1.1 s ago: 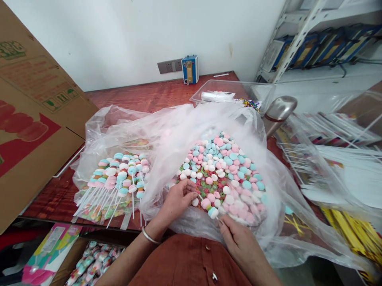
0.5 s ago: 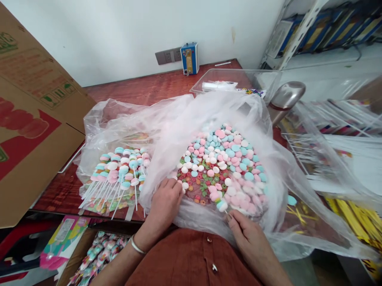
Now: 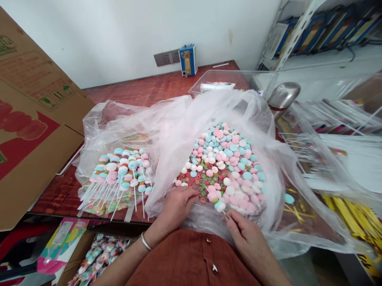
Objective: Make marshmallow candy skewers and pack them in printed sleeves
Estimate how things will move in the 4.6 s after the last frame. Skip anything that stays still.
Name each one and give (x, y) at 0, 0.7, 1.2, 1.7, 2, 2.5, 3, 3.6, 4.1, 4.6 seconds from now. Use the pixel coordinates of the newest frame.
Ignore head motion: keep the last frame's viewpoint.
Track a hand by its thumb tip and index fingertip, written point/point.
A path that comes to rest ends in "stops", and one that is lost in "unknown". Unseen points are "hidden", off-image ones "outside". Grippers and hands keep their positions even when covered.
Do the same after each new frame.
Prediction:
marshmallow skewer with pink and blue candies: (220, 206) (215, 207) (217, 204) (216, 204) (214, 203) (208, 197) (216, 194) (214, 196) (235, 190) (234, 189)
left hand: (196, 198)/(199, 196) (201, 199)/(206, 196) (176, 176)/(179, 172) (177, 175)/(180, 173) (178, 176)/(181, 174) (197, 183)/(196, 181) (206, 178)/(215, 181) (209, 182)/(218, 187) (214, 163)/(219, 166) (220, 159)/(220, 155)
right hand: (226, 217)/(226, 229) (223, 218)/(220, 227) (223, 216)/(221, 225) (222, 214)/(221, 224) (220, 212)/(221, 225) (216, 205)/(216, 218) (224, 209)/(217, 208) (217, 203)/(210, 205) (236, 198)/(231, 203) (237, 197)/(230, 202)

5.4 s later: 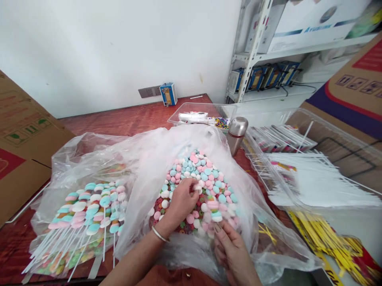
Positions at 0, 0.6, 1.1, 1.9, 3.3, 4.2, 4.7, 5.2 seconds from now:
marshmallow skewer with pink and blue candies: (215, 214) (214, 192) (205, 217) (207, 216) (189, 206) (37, 191) hidden hidden
white skewer stick: hidden hidden hidden hidden hidden (174, 241) (172, 241) (184, 222)
white skewer stick: hidden hidden hidden hidden hidden (164, 237) (164, 237) (181, 216)
pink and white marshmallow: (198, 187) (201, 200) (193, 190) (196, 193) (181, 188) (36, 187) hidden hidden
left hand: (197, 189)/(200, 185) (206, 205)/(205, 196) (197, 194)/(196, 187) (199, 198)/(198, 189) (176, 183)/(183, 182) (45, 180)/(52, 179) (63, 204)/(63, 197) (168, 239)/(168, 246)
right hand: (215, 223)/(212, 229) (204, 201)/(204, 195) (208, 230)/(208, 246) (210, 225)/(208, 234) (193, 224)/(191, 216) (187, 260)/(177, 264) (180, 241)/(178, 242) (184, 226)/(187, 233)

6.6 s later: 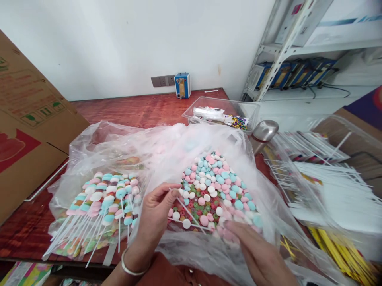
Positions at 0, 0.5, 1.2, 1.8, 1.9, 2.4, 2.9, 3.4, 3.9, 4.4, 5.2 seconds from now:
white skewer stick: (218, 225) (232, 206) (233, 209) (221, 201) (222, 201) (221, 202) (222, 215) (215, 216) (207, 221) (208, 223) (220, 245)
white skewer stick: (191, 215) (200, 227) stops
blue and white marshmallow: hidden hidden (207, 181) (213, 188) (214, 189) (213, 189) (221, 209) (210, 211) (201, 214) (203, 214) (214, 231)
left hand: (180, 191)/(182, 189) (199, 187)/(204, 187) (208, 183)/(207, 178) (219, 195)/(215, 185) (221, 195)/(216, 186) (219, 194)/(214, 187) (219, 213)/(224, 206) (183, 203)/(187, 202) (181, 206)/(184, 210) (184, 216)/(187, 217) (195, 233)/(198, 231)
right hand: (233, 242)/(216, 227) (238, 215)/(229, 207) (240, 218)/(229, 211) (228, 211)/(216, 198) (227, 210)/(216, 198) (226, 209)/(215, 207) (223, 215)/(216, 217) (222, 223)/(215, 220) (213, 224)/(212, 228) (214, 228)/(209, 227) (223, 253)/(218, 255)

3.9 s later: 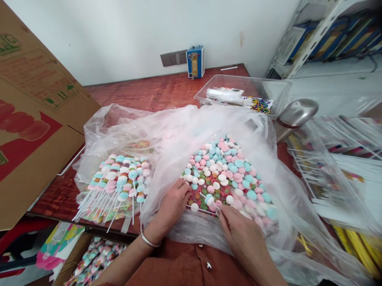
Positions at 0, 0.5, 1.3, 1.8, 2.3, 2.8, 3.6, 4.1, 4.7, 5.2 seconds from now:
white skewer stick: (215, 207) (217, 209) (228, 229) (239, 240) (239, 240) (228, 239) (226, 232) (221, 232) (215, 221) (214, 224)
blue and white marshmallow: (209, 200) (211, 200) (222, 217) (233, 228) (232, 227) (222, 229) (220, 222) (214, 221) (209, 213) (209, 216)
green gummy ring: hidden hidden hidden hidden (221, 232) (211, 218) (216, 215) (210, 215) (205, 207) (205, 210)
left hand: (190, 191)/(192, 194) (193, 200)/(195, 202) (202, 216)/(206, 215) (211, 242)/(210, 248) (219, 234)/(221, 232) (211, 222)/(210, 217) (196, 212)/(201, 205) (189, 201)/(193, 202) (196, 198)/(199, 195) (202, 206)/(204, 200)
right hand: (222, 211)/(220, 213) (222, 214)/(217, 213) (231, 238)/(225, 239) (244, 253)/(238, 258) (242, 252)/(234, 254) (237, 254)/(227, 240) (227, 243)/(223, 249) (223, 239)/(220, 249) (220, 231)/(214, 234) (218, 231)/(217, 245)

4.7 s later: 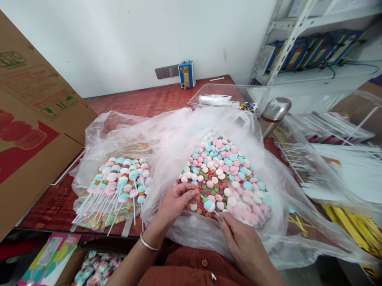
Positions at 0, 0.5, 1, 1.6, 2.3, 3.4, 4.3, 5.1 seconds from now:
white skewer stick: (216, 213) (216, 215) (216, 217) (221, 213) (239, 207) (244, 206) (240, 192) (235, 199)
blue and white marshmallow: (209, 206) (210, 208) (211, 209) (217, 209) (236, 201) (241, 200) (238, 185) (232, 193)
orange gummy ring: (198, 193) (202, 196) (205, 199) (219, 198) (234, 196) (239, 194) (236, 178) (229, 186)
left hand: (197, 191)/(199, 189) (203, 198)/(204, 194) (204, 203)/(209, 197) (209, 207)/(219, 198) (218, 170)/(225, 170) (222, 176)/(226, 172) (228, 178)/(226, 172) (228, 178)/(224, 172)
right hand: (222, 221)/(216, 227) (220, 221)/(220, 235) (218, 222)/(215, 234) (220, 214)/(220, 227) (238, 209)/(239, 222) (243, 208)/(239, 218) (238, 195)/(234, 202) (233, 199)/(232, 211)

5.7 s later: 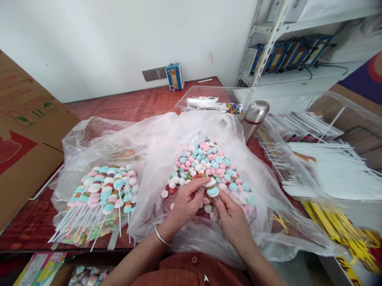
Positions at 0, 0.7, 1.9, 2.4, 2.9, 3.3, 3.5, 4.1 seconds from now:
white skewer stick: (215, 198) (191, 215) (217, 204) (214, 206) (213, 208) (212, 209) (213, 211) (216, 208)
blue and white marshmallow: (213, 191) (186, 208) (213, 197) (209, 199) (209, 202) (209, 203) (209, 204) (212, 201)
white marshmallow: (210, 183) hidden (207, 185) (203, 188) (203, 191) (203, 192) (204, 193) (208, 190)
orange gummy ring: (211, 187) hidden (210, 191) (206, 193) (205, 196) (205, 197) (206, 198) (210, 195)
left hand: (204, 188)/(209, 180) (182, 184)/(184, 196) (199, 177)/(198, 172) (196, 179)/(195, 176) (199, 179)/(198, 179) (201, 183)/(199, 183) (201, 189)/(203, 187) (195, 177)/(195, 180)
right hand: (215, 197)/(212, 204) (197, 222)/(192, 224) (220, 209)/(220, 220) (216, 210)/(219, 223) (216, 212)/(218, 226) (215, 213)/(217, 227) (214, 212)/(214, 225) (217, 209)/(217, 221)

